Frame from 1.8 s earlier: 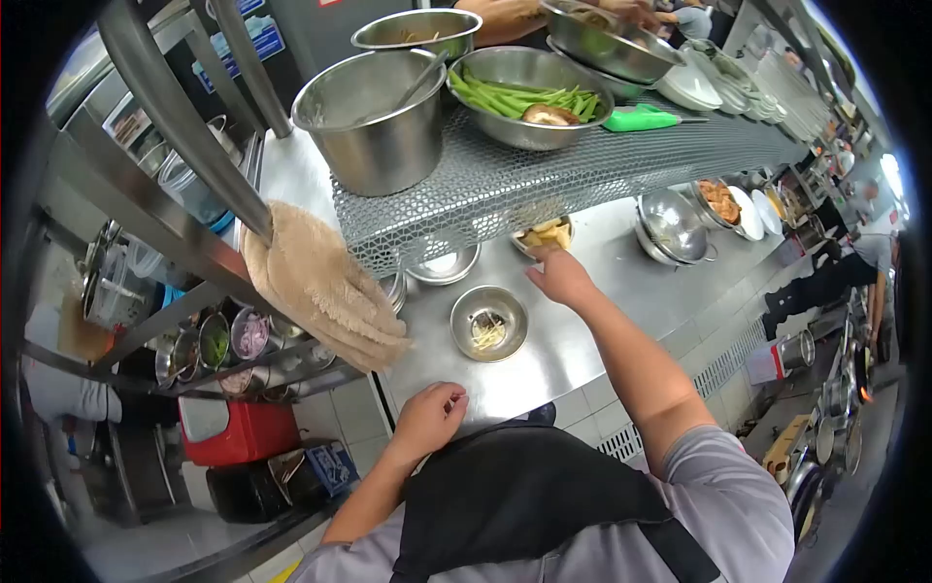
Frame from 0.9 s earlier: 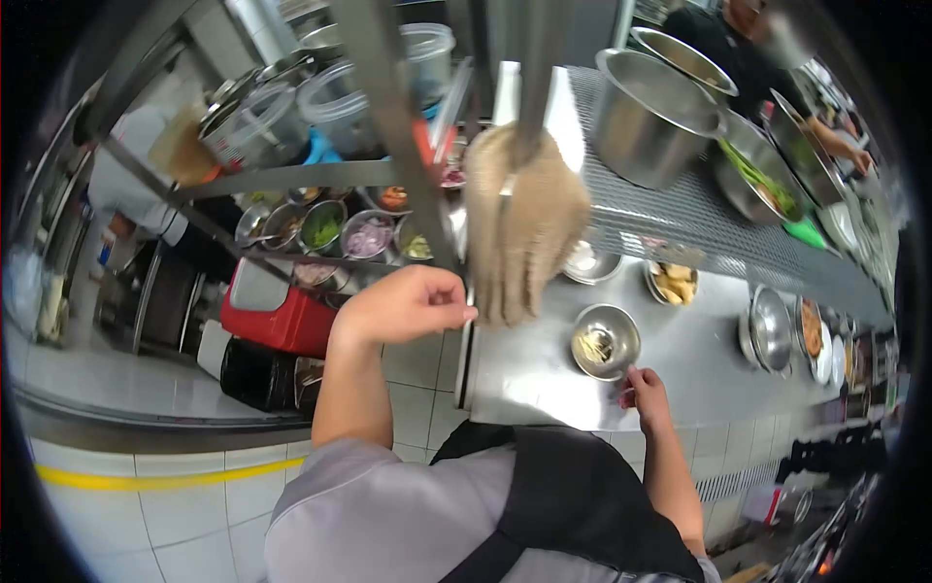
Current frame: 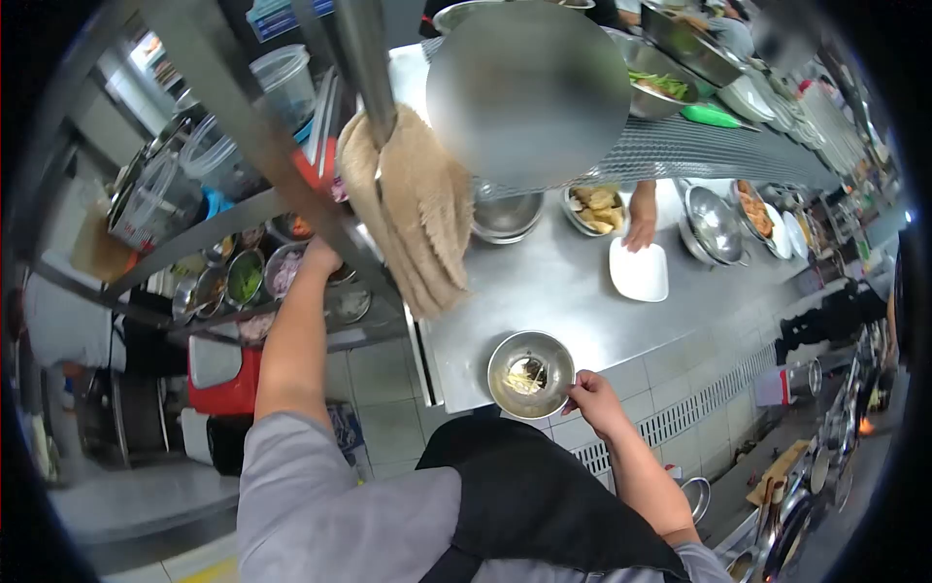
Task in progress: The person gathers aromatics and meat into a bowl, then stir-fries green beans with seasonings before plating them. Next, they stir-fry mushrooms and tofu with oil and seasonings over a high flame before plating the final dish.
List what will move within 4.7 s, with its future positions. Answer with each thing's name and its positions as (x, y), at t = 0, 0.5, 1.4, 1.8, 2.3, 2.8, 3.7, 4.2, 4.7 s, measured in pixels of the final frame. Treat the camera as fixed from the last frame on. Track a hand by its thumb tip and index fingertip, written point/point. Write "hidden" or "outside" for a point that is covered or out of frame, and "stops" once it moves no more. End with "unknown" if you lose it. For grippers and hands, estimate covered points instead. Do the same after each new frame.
small steel bowl: (530, 375) (414, 372) (286, 351) (279, 341) (263, 341) (308, 336) (596, 551) outside (697, 565)
pinch of pale sliced aromatics: hidden (375, 296) (326, 368) (315, 359) (296, 354) (332, 349) (568, 522) (616, 568) (671, 551)
pinch of brown ingredient pieces: hidden hidden hidden (206, 298) (299, 358) (338, 359) (566, 544) outside (673, 567)
left hand: (352, 241)/(350, 226) (362, 304)/(363, 294) (235, 297)/(239, 295) (208, 284)/(208, 284) (215, 291)/(216, 289) (220, 287)/(211, 293) (529, 432)/(524, 426) (640, 555)/(637, 553) (695, 536)/(691, 538)
right hand: (565, 387)/(570, 392) (470, 374)/(470, 380) (345, 357)/(344, 361) (334, 348)/(333, 352) (314, 345)/(313, 348) (361, 350)/(361, 354) (574, 554)/(568, 552) outside outside

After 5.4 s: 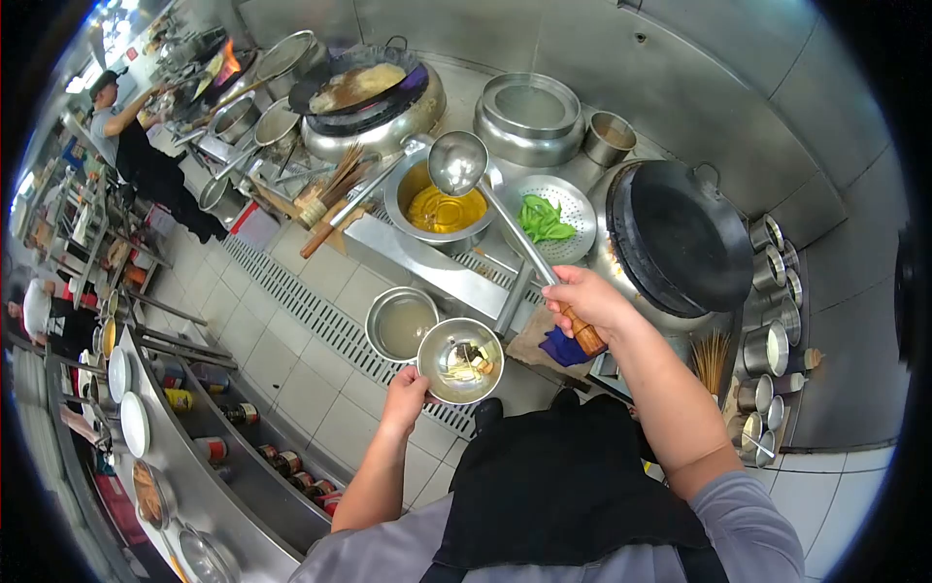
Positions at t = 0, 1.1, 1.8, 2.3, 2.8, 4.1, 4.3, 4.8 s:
small steel bowl: (460, 360) (701, 234) (545, 255) (264, 560) (250, 565) stops
long steel ladle with wooden grip: (511, 230) (733, 349) (718, 272) (436, 356) (435, 359) (742, 288) (726, 278) (715, 289)
pinch of pale sliced aromatics: (465, 372) hidden (675, 265) (675, 265) hidden hidden hidden hidden
left hand: (428, 376)/(430, 377) (683, 240)/(684, 232) (517, 284)/(520, 279) (283, 571)/(284, 568) (262, 580)/(265, 574) (445, 438)/(440, 440) (417, 491)/(409, 501) (378, 477)/(377, 481)
right hand: (545, 292)/(542, 289) (733, 436)/(744, 414) (737, 399)/(724, 377) (469, 392)/(469, 390) (459, 382)/(458, 383) (747, 364)/(753, 339) (736, 344)/(740, 318) (568, 272)/(556, 244)

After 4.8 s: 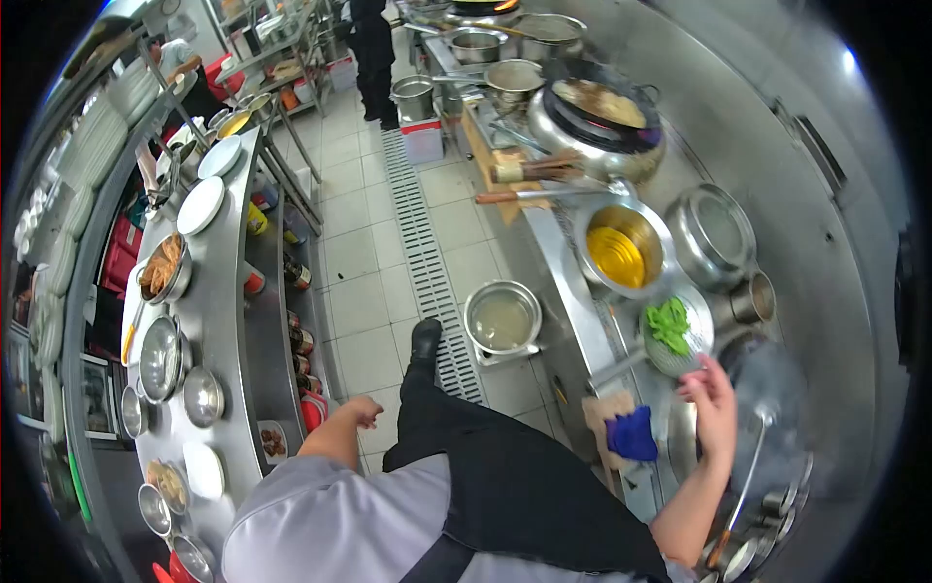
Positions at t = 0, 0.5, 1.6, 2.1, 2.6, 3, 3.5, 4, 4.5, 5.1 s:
wire mesh strainer: (514, 76) (514, 76) (480, 66) (602, 52) (652, 76) (629, 106) (574, 79) (609, 81) (807, 327) (708, 148)
fried meat pieces: hidden hidden (593, 96) (593, 96) (593, 96) (593, 96) (576, 83) (610, 89) (806, 320) hidden
left hand: (378, 418)/(372, 420) (469, 210)/(473, 221) (308, 288)/(306, 295) (341, 253)/(342, 252) (311, 281)/(314, 280) (334, 245)/(330, 251) (333, 247)/(330, 251) (342, 254)/(347, 251) (358, 250)/(367, 248) (345, 252)/(341, 257)
right hand: (691, 382)/(696, 355) (471, 258)/(475, 254) (455, 100)/(451, 102) (591, 101)/(589, 99) (651, 108)/(656, 109) (629, 131)/(629, 131) (576, 112)/(579, 113) (613, 124)/(615, 128) (734, 378)/(732, 382) (672, 209)/(683, 220)

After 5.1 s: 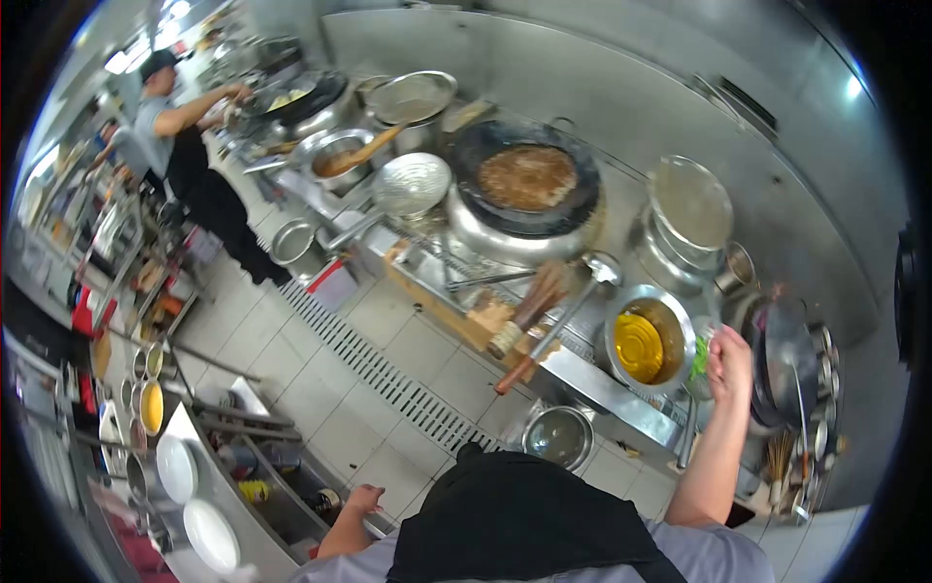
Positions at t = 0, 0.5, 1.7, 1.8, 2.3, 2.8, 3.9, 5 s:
long steel ladle with wooden grip: (804, 415) hidden (806, 410) (809, 413) (808, 416) (815, 413) (815, 404) (849, 373)
wire mesh strainer: (690, 204) (398, 174) (502, 218) (502, 218) (502, 218) (502, 218) hidden hidden
perforated steel skimmer: (703, 354) (703, 354) (703, 354) (703, 354) (709, 362) (750, 328) (737, 359) (713, 355)
cut green beans: (699, 356) (699, 356) (699, 356) (699, 356) (701, 366) (741, 323) (772, 376) (772, 376)
left hand: (382, 488)/(377, 491) (393, 549)/(387, 547) (658, 457)/(649, 462) (671, 449)/(661, 453) (717, 429)/(713, 436) (750, 431)/(744, 422) (743, 434)/(741, 437) (689, 497)/(682, 490)
right hand: (716, 333)/(718, 325) (424, 233)/(425, 235) (802, 452)/(807, 437) (801, 457)/(805, 442) (798, 450)/(802, 436) (799, 459)/(799, 450) (809, 447)/(810, 429) (838, 388)/(836, 389)

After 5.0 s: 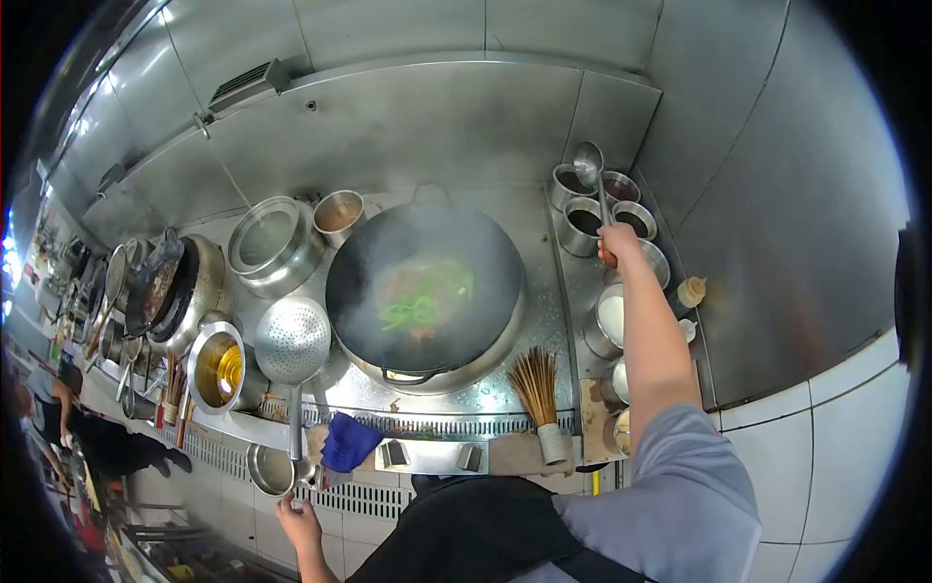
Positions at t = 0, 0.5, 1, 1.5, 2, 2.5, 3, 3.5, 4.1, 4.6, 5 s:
long steel ladle with wooden grip: (600, 197) (608, 199) (531, 289) (611, 260) (619, 261) (629, 261) (632, 257) (541, 286) (447, 335) (534, 299) (662, 259)
cut green beans: (418, 305) (418, 305) (418, 305) (418, 305) (418, 305) (418, 305) (418, 305) (418, 305) (418, 305) (423, 284) (423, 293)
left hand: (304, 499)/(290, 492) (319, 511)/(305, 504) (333, 479)/(322, 471) (340, 492)/(332, 484) (340, 499)/(332, 492) (348, 499)/(341, 490) (347, 497)/(340, 488) (358, 463)/(350, 453) (435, 385)/(420, 388) (434, 380)/(418, 383) (407, 407)/(397, 396)
right hand: (599, 231)/(600, 234) (608, 225)/(609, 228) (579, 351)/(569, 336) (616, 322)/(614, 305) (620, 304)/(619, 304) (632, 301)/(632, 302) (635, 301)/(638, 302) (573, 358)/(567, 335) (503, 419)/(502, 384) (563, 382)/(557, 363) (656, 296)/(653, 295)

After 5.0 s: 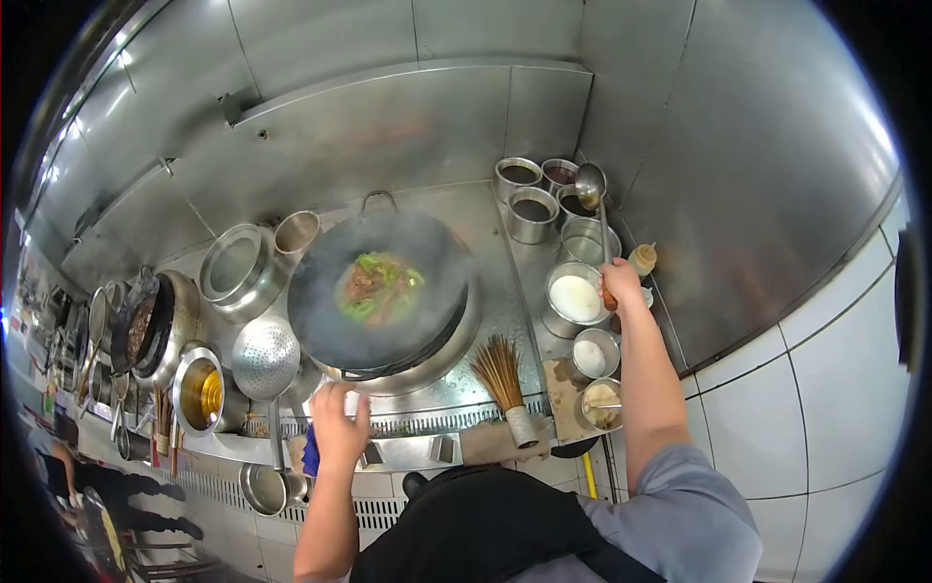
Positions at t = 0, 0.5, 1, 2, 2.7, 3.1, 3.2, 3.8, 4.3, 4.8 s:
long steel ladle with wooden grip: (603, 230) (614, 228) (594, 236) (449, 350) (372, 384) (480, 424) (489, 426) (504, 430) (528, 407) (516, 443)
small metal seasoning spoon: (606, 407) (606, 407) (606, 407) (606, 407) (610, 400) (624, 360) (610, 352) (618, 355) (614, 400) (633, 396)
left hand: (365, 399)/(353, 389) (355, 465)/(348, 462) (358, 481)/(352, 480) (393, 472)/(391, 462) (341, 460)/(331, 453) (431, 469)/(420, 449) (445, 466)/(437, 446) (466, 460)/(459, 445) (494, 435)/(488, 414) (482, 467)/(476, 450)
right hand: (602, 267)/(599, 267) (615, 261)/(616, 260) (610, 291)/(608, 289) (495, 426)/(497, 394) (644, 396)/(638, 395) (654, 366)/(645, 364) (640, 353)/(632, 352) (656, 352)/(646, 352) (644, 391)/(635, 396) (683, 388)/(671, 391)

